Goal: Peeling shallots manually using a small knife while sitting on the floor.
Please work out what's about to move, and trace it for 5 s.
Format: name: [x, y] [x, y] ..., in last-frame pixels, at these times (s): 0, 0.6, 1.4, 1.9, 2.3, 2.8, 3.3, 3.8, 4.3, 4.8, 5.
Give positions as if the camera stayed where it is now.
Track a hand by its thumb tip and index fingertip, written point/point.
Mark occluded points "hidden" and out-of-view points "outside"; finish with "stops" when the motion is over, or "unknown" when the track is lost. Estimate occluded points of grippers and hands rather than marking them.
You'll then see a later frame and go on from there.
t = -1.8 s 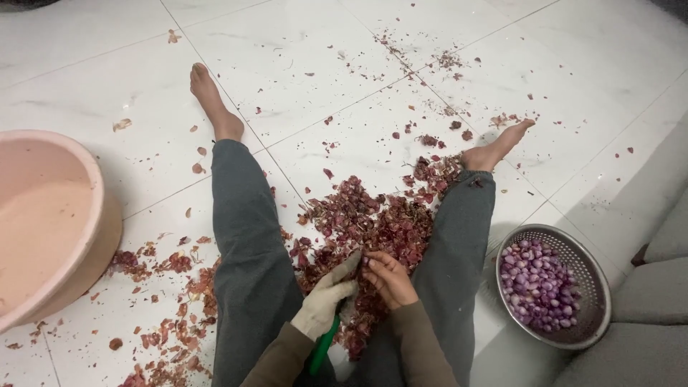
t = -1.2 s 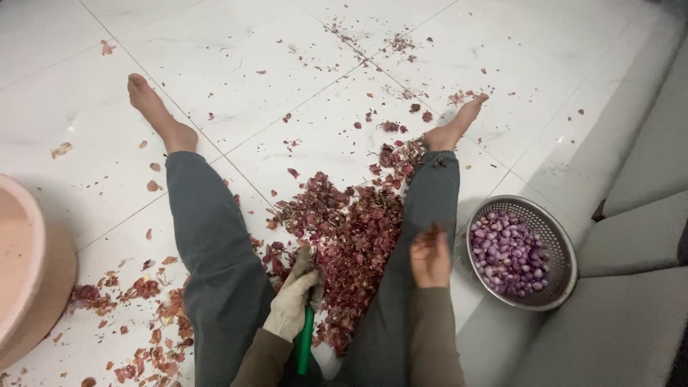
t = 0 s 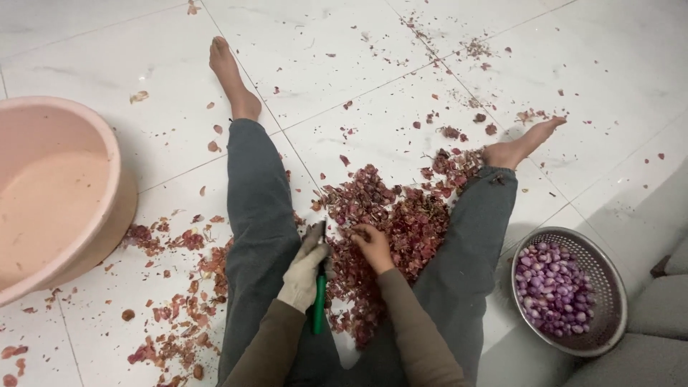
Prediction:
green-handled knife: [321, 277] [344, 298] [337, 298] [345, 301] [341, 299] [345, 299] [343, 298] [342, 300] [327, 290] [316, 279] [318, 280]
small purple shallot: [354, 232] [368, 249] [366, 252] [370, 253] [366, 252] [369, 249] [366, 251] [368, 252] hidden hidden hidden
left hand: [327, 248]/[322, 227] [361, 281]/[363, 240] [345, 264]/[344, 244] [362, 277]/[363, 249] [354, 270]/[356, 243] [358, 272]/[363, 247] [358, 276]/[361, 240] [348, 264]/[350, 245] [334, 254]/[330, 237] [318, 245]/[310, 228] [320, 246]/[311, 228]
right hand: [352, 238]/[353, 229] [376, 258]/[376, 244] [377, 252]/[369, 243] [372, 255]/[371, 249] [373, 255]/[369, 242] [374, 255]/[370, 241] [373, 257]/[373, 245] [376, 254]/[374, 244] [496, 249]/[490, 240] [338, 253]/[331, 244] [337, 258]/[332, 244]

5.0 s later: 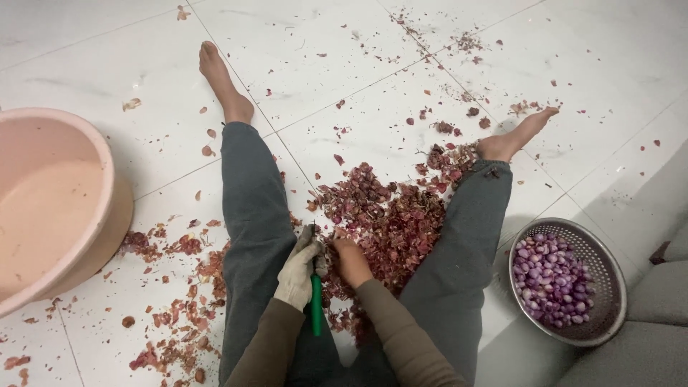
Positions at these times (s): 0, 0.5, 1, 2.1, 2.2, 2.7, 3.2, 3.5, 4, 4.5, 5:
green-handled knife: [316, 279] [332, 296] [331, 296] [339, 298] [336, 295] [340, 300] stops
small purple shallot: hidden [353, 244] [358, 243] [355, 246] [356, 247] [369, 248] stops
left hand: [317, 246]/[307, 228] [349, 266]/[345, 239] [338, 262]/[339, 244] [348, 266]/[352, 243] [345, 266]/[345, 238] [359, 281]/[363, 246] [351, 268]/[359, 249] [355, 275]/[364, 245] [352, 272]/[362, 246] [354, 273]/[359, 243] [358, 276]/[364, 240]
right hand: [335, 257]/[330, 243] [357, 253]/[356, 242] [367, 248]/[365, 238] [363, 252]/[361, 240] [364, 252]/[363, 240] [374, 252]/[369, 243] [374, 252]/[369, 239] [374, 252]/[369, 241] stops

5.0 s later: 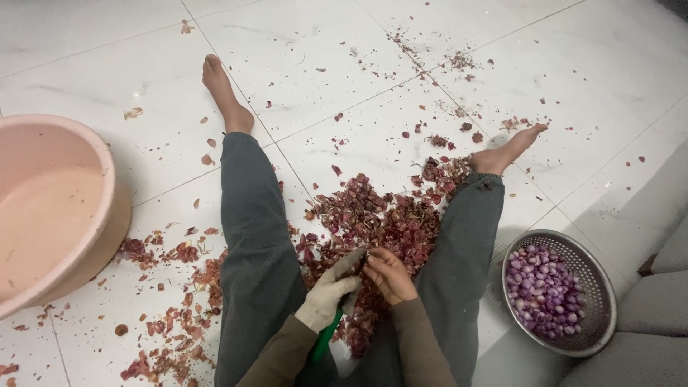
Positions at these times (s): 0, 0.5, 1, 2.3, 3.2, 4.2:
green-handled knife: [340, 307] [335, 303] [350, 313] [313, 278] [335, 301] [338, 303]
small purple shallot: [364, 257] [380, 253] [380, 260] hidden hidden hidden
small purple shallot: hidden hidden hidden [334, 246] [355, 255] [361, 256]
left hand: [355, 283]/[360, 247] [341, 269]/[341, 246] [366, 283]/[373, 255] [321, 238]/[307, 228] [351, 271]/[346, 251] [353, 281]/[355, 250]
right hand: [372, 261]/[370, 251] [390, 257]/[384, 245] [386, 268]/[385, 251] [335, 257]/[333, 248] [358, 258]/[359, 252] [365, 261]/[364, 252]

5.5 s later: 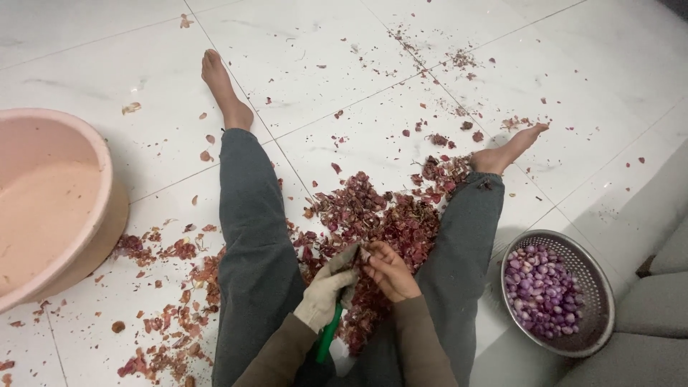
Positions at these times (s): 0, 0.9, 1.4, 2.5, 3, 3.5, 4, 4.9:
green-handled knife: [339, 304] [341, 303] [344, 306] [332, 299] [305, 279] [304, 280] [325, 300] [333, 298]
left hand: [353, 276]/[358, 246] [358, 278]/[358, 245] [361, 285]/[366, 247] [339, 266]/[339, 243] [306, 245]/[297, 227] [302, 245]/[293, 227] [348, 273]/[343, 240] [351, 269]/[346, 247]
right hand: [371, 261]/[370, 245] [374, 258]/[367, 246] [376, 258]/[375, 249] [452, 248]/[449, 242] [327, 264]/[322, 257] [318, 273]/[312, 264] [354, 252]/[353, 243] [354, 254]/[352, 244]

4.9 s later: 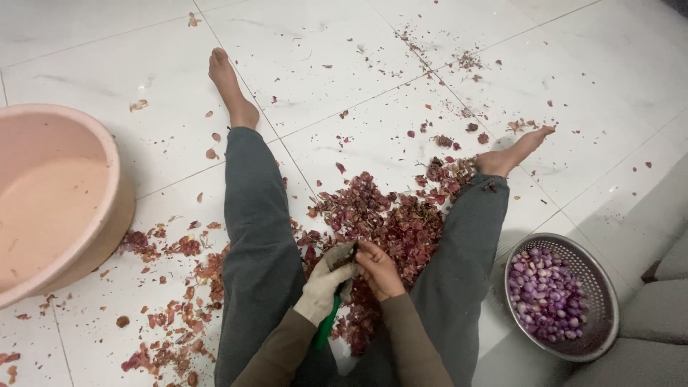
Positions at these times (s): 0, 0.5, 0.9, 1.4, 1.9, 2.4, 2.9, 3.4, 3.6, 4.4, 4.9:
green-handled knife: [337, 297] [338, 298] [330, 296] [337, 297] [340, 303] [334, 300] [338, 301] [328, 292] [325, 288] [330, 298] [337, 297]
small purple shallot: [356, 249] [363, 250] [355, 251] [364, 251] [363, 251] [362, 249] [361, 249] [431, 235] hidden hidden hidden
left hand: [355, 268]/[351, 246] [357, 277]/[357, 244] [341, 264]/[341, 240] [358, 277]/[359, 252] [348, 268]/[354, 254] [345, 268]/[346, 236] [346, 265]/[348, 243] [336, 260]/[330, 234] [332, 252]/[324, 234] [346, 271]/[339, 242] [354, 268]/[349, 245]
right hand: [358, 253]/[356, 244] [366, 255]/[364, 243] [363, 258]/[357, 244] [368, 255]/[363, 244] [369, 255]/[363, 242] [369, 255]/[365, 240] [369, 255]/[363, 241] [434, 246]/[435, 236] [476, 245]/[477, 237] [356, 261]/[358, 245] [362, 258]/[365, 253]

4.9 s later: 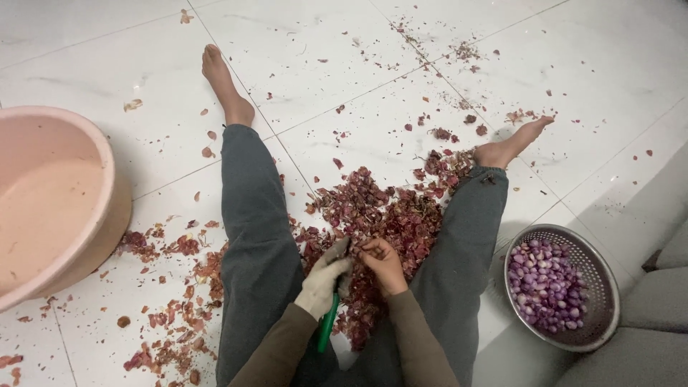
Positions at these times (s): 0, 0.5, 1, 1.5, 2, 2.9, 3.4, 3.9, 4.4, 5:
green-handled knife: [335, 293] [341, 294] [338, 299] [334, 295] [336, 298] [332, 292] [321, 282] [316, 277] [337, 299] [344, 294]
left hand: [352, 264]/[347, 241] [347, 259]/[345, 245] [360, 271]/[352, 242] [343, 258]/[339, 240] [354, 270]/[354, 244] [340, 256]/[343, 243] [326, 247]/[320, 232] [316, 244]/[311, 224] [352, 269]/[352, 241] [355, 259]/[352, 240]
right hand: [360, 254]/[364, 249] [358, 255]/[360, 250] [363, 250]/[365, 247] [365, 250]/[370, 247] [364, 253]/[363, 244] [362, 256]/[359, 240] [482, 241]/[477, 236] [349, 263]/[343, 256] [367, 246]/[365, 241] [361, 248]/[360, 243]

